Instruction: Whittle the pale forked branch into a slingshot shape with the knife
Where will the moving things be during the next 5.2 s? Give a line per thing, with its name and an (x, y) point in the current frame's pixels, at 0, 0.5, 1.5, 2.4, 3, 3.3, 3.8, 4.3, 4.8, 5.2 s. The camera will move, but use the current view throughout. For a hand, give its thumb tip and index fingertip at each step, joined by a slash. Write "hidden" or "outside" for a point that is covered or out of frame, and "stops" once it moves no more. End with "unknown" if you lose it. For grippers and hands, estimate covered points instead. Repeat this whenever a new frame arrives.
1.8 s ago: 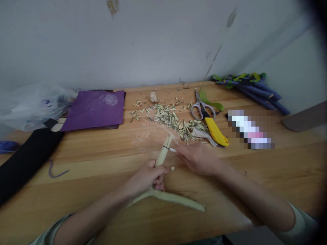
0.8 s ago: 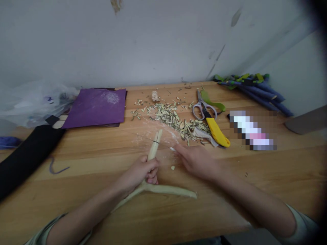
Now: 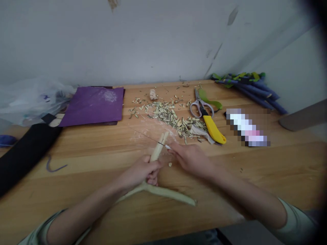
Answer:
pale forked branch: (145, 186) (137, 178) (140, 188) (143, 186) (150, 187) (150, 188) (145, 176) (140, 173) (133, 165) (142, 181)
thin hacksaw blade: (148, 137) (149, 136) (152, 141) (140, 135) (143, 137) (140, 137) (146, 134) (146, 133) (151, 131) (151, 138)
left hand: (163, 161)/(151, 171) (156, 158)/(143, 164) (165, 167)/(147, 175) (163, 163)/(149, 176) (169, 162)/(159, 170) (168, 162)/(159, 169) (157, 152)/(149, 159) (155, 151)/(146, 159) (151, 147)/(140, 155) (160, 159)/(150, 165)
right hand: (177, 150)/(171, 148) (178, 150)/(176, 148) (181, 156)/(180, 161) (177, 154)/(176, 158) (175, 153)/(171, 149) (174, 154)/(171, 150) (180, 149)/(175, 146) (179, 149)/(175, 147) (182, 146)/(179, 146) (180, 151)/(174, 150)

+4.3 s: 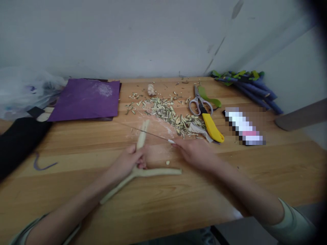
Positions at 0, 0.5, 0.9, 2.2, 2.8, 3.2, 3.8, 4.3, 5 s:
pale forked branch: (136, 172) (129, 164) (138, 181) (136, 178) (137, 178) (137, 179) (138, 181) (138, 184) (132, 180)
thin hacksaw blade: (143, 131) (148, 129) (148, 135) (140, 131) (140, 131) (144, 133) (147, 136) (147, 137) (144, 135)
left hand: (152, 149)/(143, 157) (148, 145)/(137, 153) (157, 157)/(147, 164) (155, 154)/(146, 163) (155, 154)/(146, 164) (154, 155)/(145, 164) (156, 157)/(147, 166) (157, 159)/(147, 167) (152, 156)/(140, 165)
right hand: (177, 147)/(173, 145) (180, 144)/(177, 144) (178, 149)/(172, 148) (176, 148)/(173, 147) (174, 150)/(173, 154) (178, 149)/(175, 149) (174, 151)/(169, 147) (174, 153)/(167, 148) (176, 151)/(169, 145)

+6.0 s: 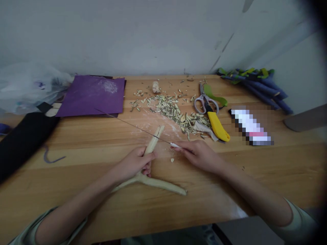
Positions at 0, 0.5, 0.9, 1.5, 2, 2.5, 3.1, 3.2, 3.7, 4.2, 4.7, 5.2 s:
pale forked branch: (139, 178) (139, 177) (139, 177) (128, 162) (138, 176) (136, 174) (139, 180) (141, 185) (66, 186) (75, 189) (78, 187) (80, 185)
thin hacksaw blade: (143, 130) (143, 130) (143, 131) (146, 126) (148, 132) (148, 131) (137, 128) (155, 123) (161, 156) (163, 161) (170, 156) (189, 144)
left hand: (158, 155)/(150, 161) (159, 155)/(150, 160) (156, 152)/(146, 159) (149, 144)/(138, 153) (157, 154)/(146, 159) (157, 153)/(146, 159) (160, 153)/(148, 166) (163, 155)/(149, 169) (80, 153)/(69, 159) (93, 157)/(84, 163) (96, 156)/(86, 164) (101, 155)/(91, 162)
right hand: (178, 150)/(170, 148) (178, 151)/(170, 148) (180, 150)/(171, 146) (183, 144)/(176, 140) (179, 149)/(171, 143) (179, 150)/(171, 143) (179, 149)/(173, 143) (181, 146)/(175, 141) (201, 193)/(192, 182) (199, 190)/(197, 191) (207, 183)/(204, 181) (214, 177)/(214, 175)

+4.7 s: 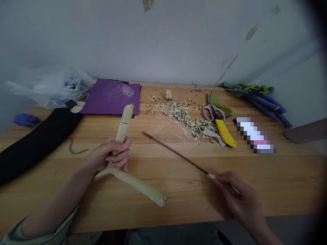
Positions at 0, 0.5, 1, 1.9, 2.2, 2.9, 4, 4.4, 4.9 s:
pale forked branch: (114, 171) (115, 171) (116, 173) (154, 173) (153, 173) (151, 176) (150, 177) (151, 181) (148, 176)
thin hacksaw blade: (181, 157) (199, 147) (201, 146) (183, 149) (182, 150) (180, 154) (173, 147) (170, 144) (169, 144)
left hand: (127, 148)/(119, 153) (130, 148)/(123, 152) (132, 149)/(125, 154) (169, 151)/(161, 155) (169, 152)/(160, 156) (168, 155)/(159, 159) (168, 156)/(159, 161) (171, 162)/(162, 165) (165, 153)/(155, 159)
right hand: (217, 183)/(215, 181) (224, 178)/(223, 176) (226, 175)/(226, 173) (217, 182)/(214, 182) (214, 181)/(213, 180) (218, 183)/(218, 183) (208, 178)/(207, 178) (198, 172)/(194, 171) (197, 169)/(194, 172)

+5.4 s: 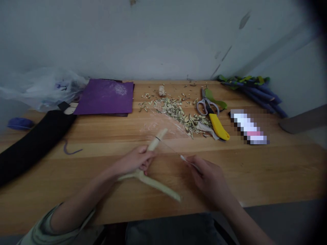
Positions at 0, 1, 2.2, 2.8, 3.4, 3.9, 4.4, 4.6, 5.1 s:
pale forked branch: (139, 174) (138, 167) (143, 161) (149, 174) (150, 180) (149, 180) (145, 176) stops
thin hacksaw blade: (161, 141) (170, 144) (166, 133) (159, 133) (161, 136) (160, 137) (158, 134) (160, 132) (159, 136)
left hand: (156, 153)/(148, 157) (155, 149)/(148, 154) (159, 144)/(152, 148) (171, 155)/(161, 159) (174, 159)/(163, 161) (172, 160)/(162, 162) (168, 153)/(156, 157) stops
right hand: (193, 167)/(189, 168) (202, 170)/(199, 169) (198, 152)/(196, 153) (187, 152)/(186, 153) (192, 159)/(188, 159) (187, 158)/(186, 161) (182, 152)/(184, 152) (180, 150)/(182, 151) (179, 151)/(180, 152)

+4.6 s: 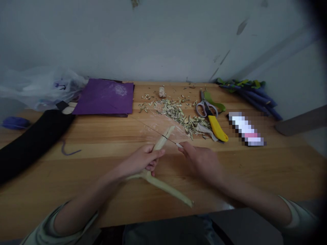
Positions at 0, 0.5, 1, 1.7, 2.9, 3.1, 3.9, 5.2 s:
pale forked branch: (146, 175) (146, 176) (148, 178) (102, 163) (136, 176) (141, 174) stops
thin hacksaw blade: (160, 133) (159, 136) (160, 135) (150, 117) (171, 107) (166, 122) (170, 145) (163, 142)
left hand: (167, 153)/(156, 158) (167, 152)/(156, 156) (168, 151)/(157, 157) (122, 136)/(118, 143) (154, 151)/(145, 156) (156, 150)/(150, 153) stops
right hand: (180, 151)/(181, 152) (179, 152)/(180, 153) (178, 150)/(180, 151) (177, 142)/(176, 146) (197, 138)/(198, 138) (195, 151)/(195, 150) (202, 167)/(204, 170) (194, 162)/(192, 164)

